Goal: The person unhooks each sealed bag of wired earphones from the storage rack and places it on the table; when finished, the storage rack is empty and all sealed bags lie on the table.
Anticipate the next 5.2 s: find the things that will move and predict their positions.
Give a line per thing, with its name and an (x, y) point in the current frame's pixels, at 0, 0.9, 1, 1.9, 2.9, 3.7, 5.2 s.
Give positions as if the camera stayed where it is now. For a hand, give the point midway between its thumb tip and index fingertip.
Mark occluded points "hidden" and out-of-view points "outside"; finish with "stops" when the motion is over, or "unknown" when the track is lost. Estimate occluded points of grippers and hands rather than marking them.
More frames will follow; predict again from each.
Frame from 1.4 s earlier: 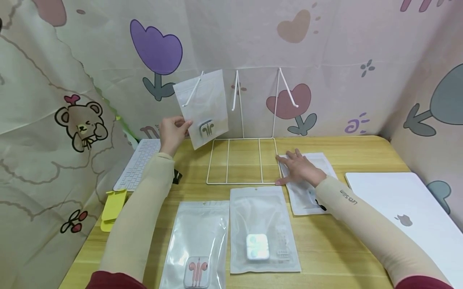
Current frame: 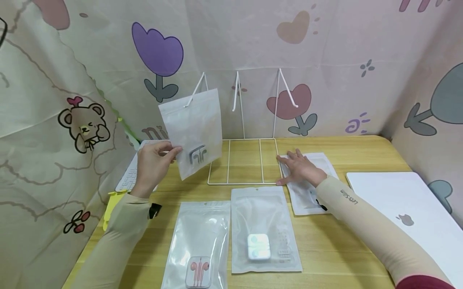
sealed bag of black earphones: (192, 132) (184, 138) (184, 138) (168, 168) (183, 164) (188, 168) (188, 168)
left hand: (174, 149) (163, 159) (162, 160) (143, 183) (158, 162) (163, 162) (161, 164)

